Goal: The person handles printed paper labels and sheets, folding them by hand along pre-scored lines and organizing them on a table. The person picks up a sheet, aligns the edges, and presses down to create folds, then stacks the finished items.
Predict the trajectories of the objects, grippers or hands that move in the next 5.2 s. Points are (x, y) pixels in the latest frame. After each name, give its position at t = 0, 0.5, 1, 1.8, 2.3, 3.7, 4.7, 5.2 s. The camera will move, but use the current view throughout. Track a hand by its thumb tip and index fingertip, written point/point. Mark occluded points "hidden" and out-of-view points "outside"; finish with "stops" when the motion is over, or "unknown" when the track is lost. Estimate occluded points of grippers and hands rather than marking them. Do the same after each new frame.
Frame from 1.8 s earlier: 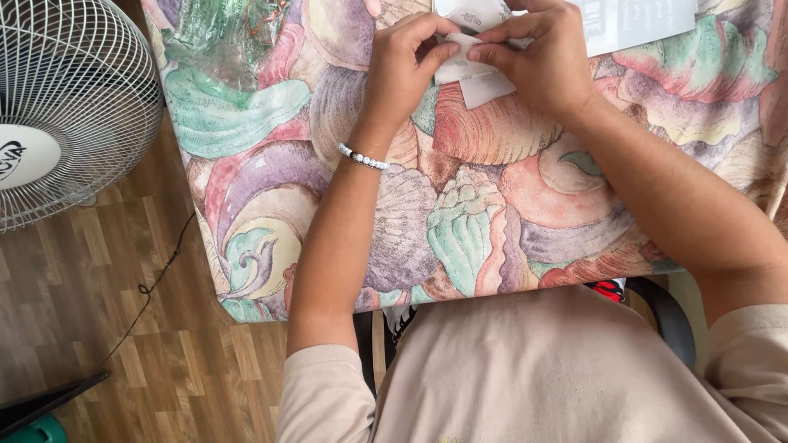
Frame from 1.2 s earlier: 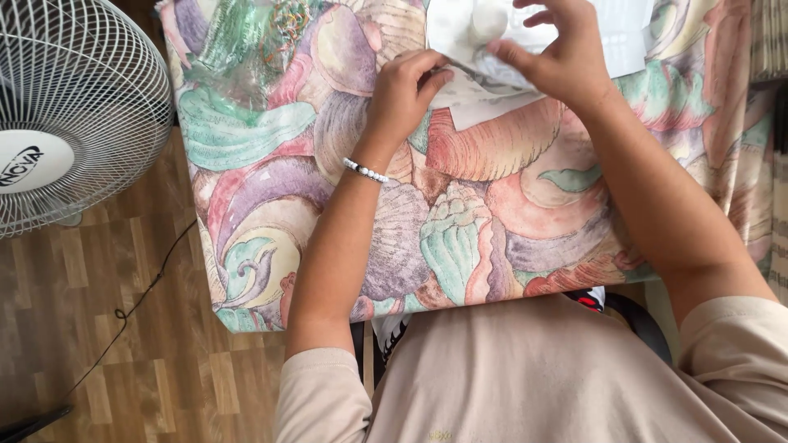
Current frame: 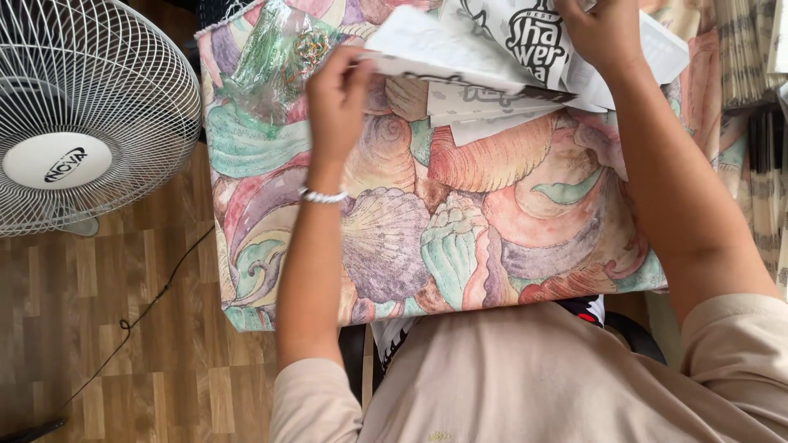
printed shawarma wrapper sheet: (492, 43) (329, 96) (531, 175) (558, 154) (560, 168) (529, 186) (518, 237) (517, 235)
left hand: (370, 61)/(376, 61) (171, 170)/(174, 165) (451, 226)/(446, 216) (470, 164)/(467, 149) (478, 178)/(478, 168) (465, 193)/(468, 196) (452, 175)/(461, 168) (437, 167)/(438, 176)

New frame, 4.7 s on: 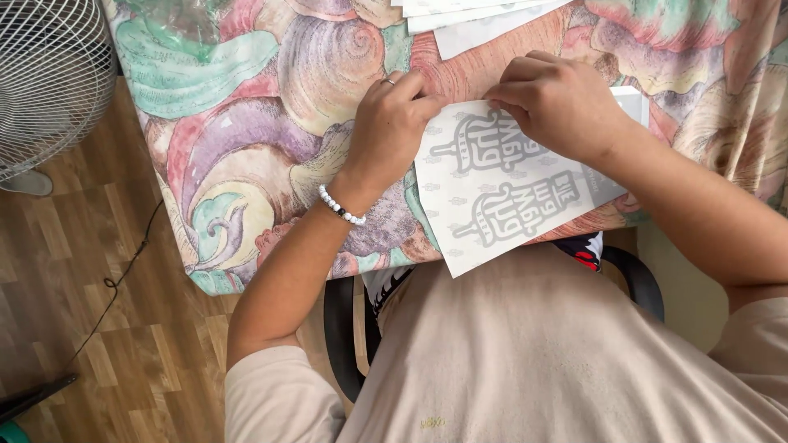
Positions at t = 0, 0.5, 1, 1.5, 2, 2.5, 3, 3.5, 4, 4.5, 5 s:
printed shawarma wrapper sheet: (517, 178) (516, 177) (513, 176) (516, 178) (519, 185) (524, 175) (526, 178) (528, 179) (534, 170) (521, 173) (526, 177)
left hand: (437, 107)/(448, 96) (418, 97)/(419, 110) (426, 99)/(426, 108) (427, 105)/(423, 109) (440, 135)/(454, 102) (446, 149)/(457, 107) (448, 151)/(488, 102) (449, 139)/(497, 106) (459, 146)/(486, 105) (447, 142)/(461, 104) (454, 140)/(476, 103)
right hand: (498, 95)/(493, 100) (521, 101)/(500, 100) (532, 107)/(478, 98) (517, 110)/(454, 106) (508, 114)/(460, 109) (632, 96)/(591, 97) (618, 112)/(555, 102) (614, 110)/(539, 102) (671, 89)/(660, 82) (608, 111)/(590, 101) (540, 117)/(533, 106)

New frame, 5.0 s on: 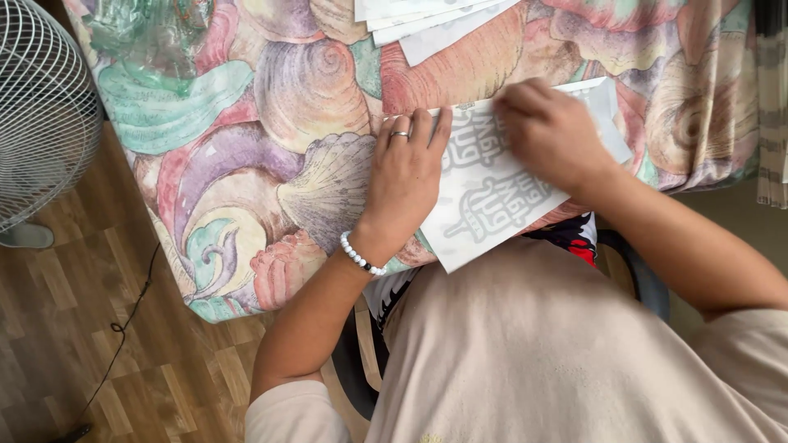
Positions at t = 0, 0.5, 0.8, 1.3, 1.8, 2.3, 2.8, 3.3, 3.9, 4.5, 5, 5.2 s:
printed shawarma wrapper sheet: (505, 175) (505, 182) (513, 172) (585, 83) (566, 49) (518, 129) (507, 104) (527, 120) (527, 138) stops
left hand: (430, 148)/(447, 110) (444, 130)/(452, 110) (471, 138)/(462, 93) (498, 97)/(487, 86) (477, 114)/(472, 115) (431, 133)/(406, 89) (405, 123)/(408, 110) (435, 181)/(441, 171) (428, 189)/(432, 181) (425, 190)/(434, 185) (430, 188)/(432, 182) (423, 190)/(431, 191)
right hand: (510, 116)/(503, 107) (485, 116)/(483, 120) (583, 101)/(574, 102) (686, 89)/outside (599, 67)/(603, 62) (491, 82)/(499, 73) (484, 169)/(481, 166) (482, 199)/(473, 190) (473, 182)/(468, 181) (482, 178)/(478, 178) (514, 171)/(500, 169) (518, 172)/(505, 169)

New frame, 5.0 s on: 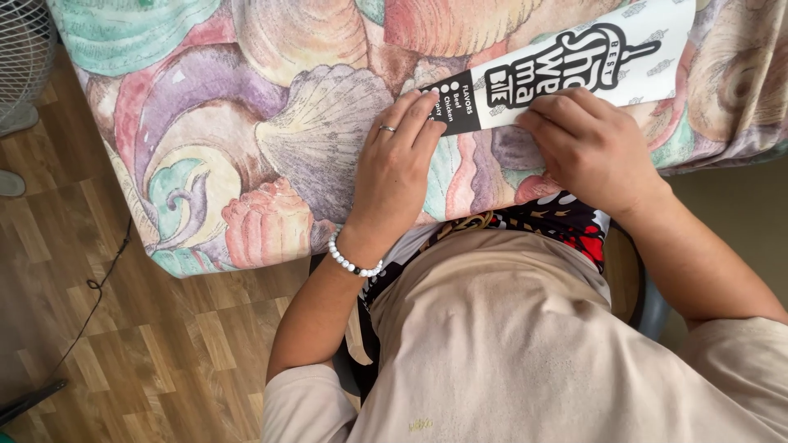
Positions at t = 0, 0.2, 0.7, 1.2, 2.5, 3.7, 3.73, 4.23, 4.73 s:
printed shawarma wrapper sheet: (554, 71) (558, 71) (565, 69) (569, 67) (545, 70) (566, 60) (562, 57) (546, 62) (563, 54)
left hand: (438, 131)/(441, 124) (429, 134)/(438, 136) (436, 130)/(440, 135) (441, 128)/(448, 129) (449, 142)/(492, 109) (459, 124)/(495, 106) (456, 125)/(498, 107) (469, 140)/(521, 104) (438, 119)/(461, 94)
right hand: (538, 116)/(521, 114) (542, 119)/(527, 115) (578, 114)/(564, 109) (620, 105)/(604, 98) (682, 8)/(704, 25) (513, 72)/(493, 52) (505, 70)/(489, 51) (633, 67)/(603, 60) (648, 96)/(617, 94)

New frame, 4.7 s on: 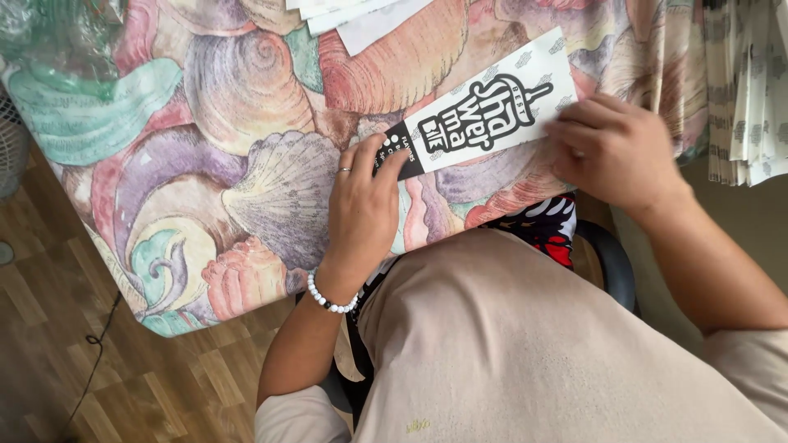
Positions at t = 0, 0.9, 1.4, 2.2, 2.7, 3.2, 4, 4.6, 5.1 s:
printed shawarma wrapper sheet: (478, 117) (489, 122) (428, 110) (525, 87) outside outside outside outside hidden
left hand: (386, 172)/(403, 150) (417, 151)/(411, 125) (337, 127)/(338, 127) (426, 62)/(431, 57) (500, 2)/(497, 6) (374, 26)/outside (349, 6)/outside (364, 45)/outside (328, 24)/outside
right hand: (564, 132)/(539, 132) (429, 120)/(449, 107) unknown

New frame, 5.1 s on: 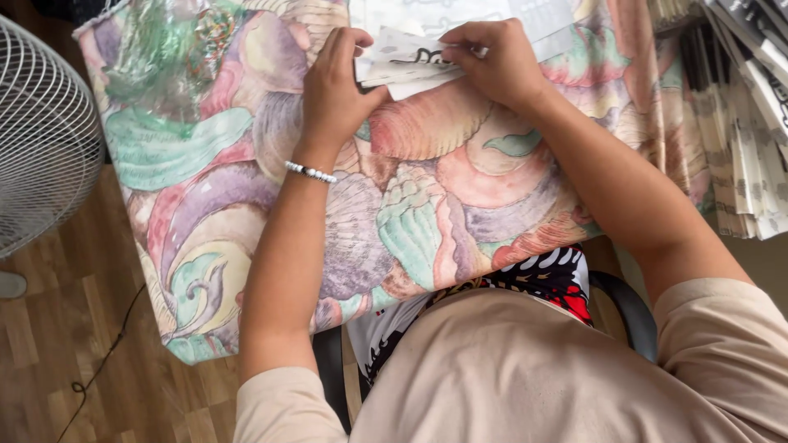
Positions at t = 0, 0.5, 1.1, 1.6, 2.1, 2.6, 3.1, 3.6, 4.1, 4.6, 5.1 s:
printed shawarma wrapper sheet: (449, 22) (437, 30) (447, 16) outside outside outside outside (392, 59) (396, 60) (411, 80) (444, 84)
small white bottle: (400, 10) (400, 10) (400, 10) (400, 10) outside outside (419, 32) hidden hidden hidden (398, 19)
left hand: (384, 87)/(368, 48) (401, 91)/(386, 82) (378, 71)/(376, 80) (373, 65)/(364, 40) (381, 60)/(369, 63) (376, 53)/(355, 67) (323, 16)/(323, 16) (335, 108)/(322, 117) (323, 95)/(322, 78) (341, 108)/(329, 85) (333, 113)/(331, 108)
right hand: (445, 50)/(442, 43) (445, 40)/(441, 28) (439, 42)/(431, 31) (401, 61)/(393, 46) (392, 14)/(396, 25) (429, 3)/outside (402, 42)/(406, 25) (474, 40)/(478, 21) (495, 26)/outside (486, 34)/(499, 12) (471, 48)/(478, 21)

